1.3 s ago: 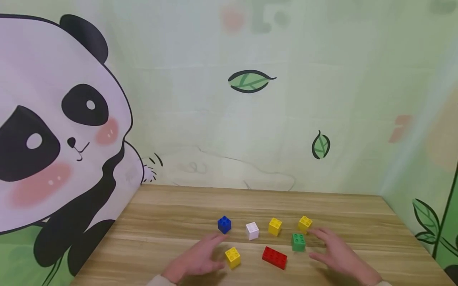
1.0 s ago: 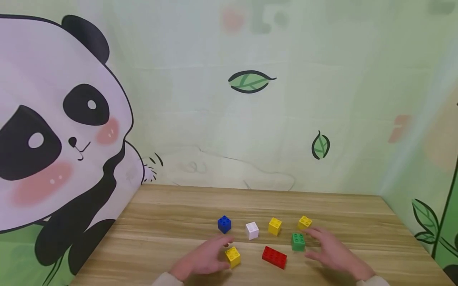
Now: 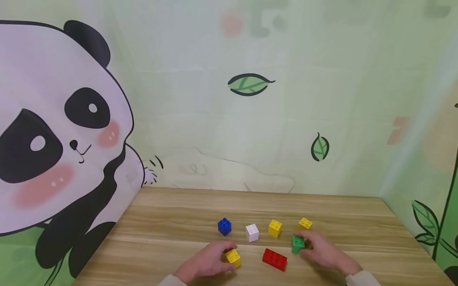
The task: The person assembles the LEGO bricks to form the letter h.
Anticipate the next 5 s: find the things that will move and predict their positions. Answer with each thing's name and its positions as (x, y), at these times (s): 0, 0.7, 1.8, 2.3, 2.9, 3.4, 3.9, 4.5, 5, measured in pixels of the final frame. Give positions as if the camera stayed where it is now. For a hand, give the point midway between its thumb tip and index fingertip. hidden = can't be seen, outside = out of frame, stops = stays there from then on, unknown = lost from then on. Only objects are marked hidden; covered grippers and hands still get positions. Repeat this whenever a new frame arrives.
green square brick: (298, 245) (292, 244) (265, 246) (252, 250) (241, 250) (237, 251) (236, 252) stops
right hand: (287, 235) (283, 234) (258, 237) (246, 240) (237, 241) (235, 243) (234, 244) (232, 243) (230, 244)

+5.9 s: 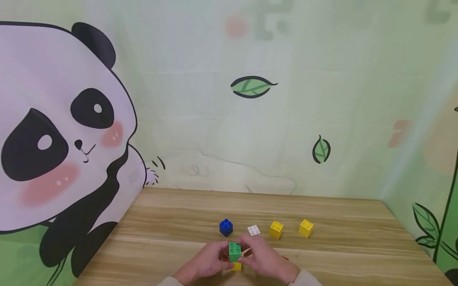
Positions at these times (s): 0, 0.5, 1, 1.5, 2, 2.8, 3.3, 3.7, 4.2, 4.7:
yellow square brick: (237, 266) (237, 266) (237, 266) (237, 266) (237, 266) (226, 264) (204, 255) (189, 247) (184, 246) (182, 246)
green square brick: (235, 252) (235, 252) (235, 252) (236, 252) (235, 252) (224, 250) (202, 242) (186, 235) (181, 233) (182, 233)
left hand: (233, 251) (233, 252) (233, 252) (233, 252) (233, 253) (223, 251) (204, 241) (189, 233) (186, 227) (199, 214)
right hand: (233, 245) (233, 245) (233, 245) (233, 245) (232, 245) (243, 241) (265, 235) (278, 231) (288, 230) (295, 225)

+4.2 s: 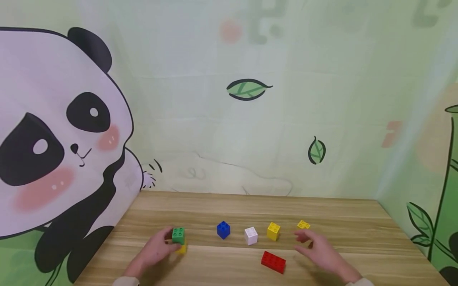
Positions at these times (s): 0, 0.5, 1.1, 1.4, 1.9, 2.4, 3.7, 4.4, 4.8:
blue square brick: (223, 230) (223, 230) (223, 230) (223, 230) (223, 228) (225, 229) (225, 240) (227, 246) (227, 247)
yellow square brick: (303, 226) (303, 226) (303, 226) (303, 226) (302, 229) (302, 228) (292, 230) (268, 238) (254, 239)
left hand: (183, 229) (196, 217) (219, 221) (222, 221) (224, 219) (225, 221) (226, 234) (227, 240) (227, 241)
right hand: (286, 231) (292, 226) (295, 219) (294, 218) (294, 218) (293, 220) (283, 221) (261, 230) (249, 230)

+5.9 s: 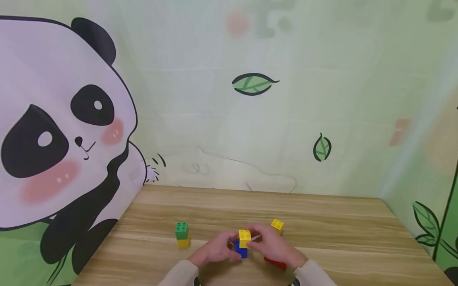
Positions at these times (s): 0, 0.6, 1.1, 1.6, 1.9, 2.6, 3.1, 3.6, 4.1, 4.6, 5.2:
left hand: (239, 241) (240, 241) (241, 239) (241, 239) (241, 239) (242, 239) (242, 237) (242, 235) (242, 235) (240, 235) (226, 223)
right hand: (240, 229) (239, 229) (240, 227) (241, 228) (241, 228) (241, 228) (241, 228) (241, 228) (241, 228) (244, 226) (263, 232)

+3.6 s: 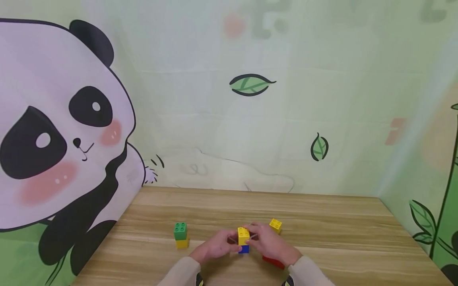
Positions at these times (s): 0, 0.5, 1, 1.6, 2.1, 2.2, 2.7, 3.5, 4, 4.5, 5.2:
yellow square brick: (182, 243) (182, 243) (182, 243) (182, 243) (182, 243) (182, 243) (182, 243) (183, 244) (185, 244) (195, 251) (211, 256)
green square brick: (180, 230) (180, 230) (180, 230) (180, 230) (180, 230) (180, 230) (180, 230) (180, 230) (182, 231) (193, 237) (210, 242)
long red brick: (273, 262) (273, 262) (273, 262) (273, 262) (273, 262) (273, 262) (273, 262) (274, 257) (275, 258) (276, 257) (273, 252)
left hand: (240, 235) (240, 235) (238, 235) (224, 223) (207, 214) (202, 214) (187, 218) (186, 225) (188, 226) (198, 231) (213, 237)
right hand: (239, 228) (239, 228) (242, 226) (261, 231) (270, 237) (271, 239) (269, 246) (268, 250) (269, 249) (271, 248) (267, 243)

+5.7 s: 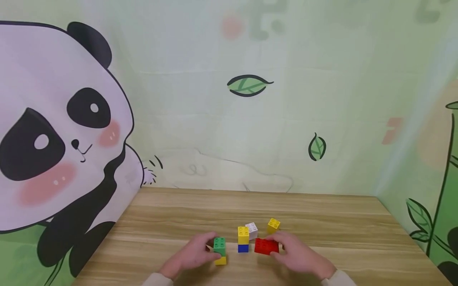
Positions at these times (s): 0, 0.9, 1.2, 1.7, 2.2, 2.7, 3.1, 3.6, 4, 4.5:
yellow square brick: (220, 261) (226, 262) (225, 262) (225, 262) (226, 262) (230, 267) (233, 268) (236, 269) stops
green square brick: (220, 245) (224, 248) (224, 248) (223, 248) (224, 252) (228, 256) (232, 256) (235, 259) stops
long red brick: (266, 247) (252, 245) (245, 245) (237, 243) (234, 244) (238, 247) (242, 247) stops
left hand: (221, 241) (225, 243) (225, 244) (225, 244) (225, 245) (229, 249) (232, 250) stops
right hand: (260, 238) (247, 235) (241, 237) (233, 235) (230, 237) (234, 238) (238, 239) (238, 240) (235, 241) (235, 243)

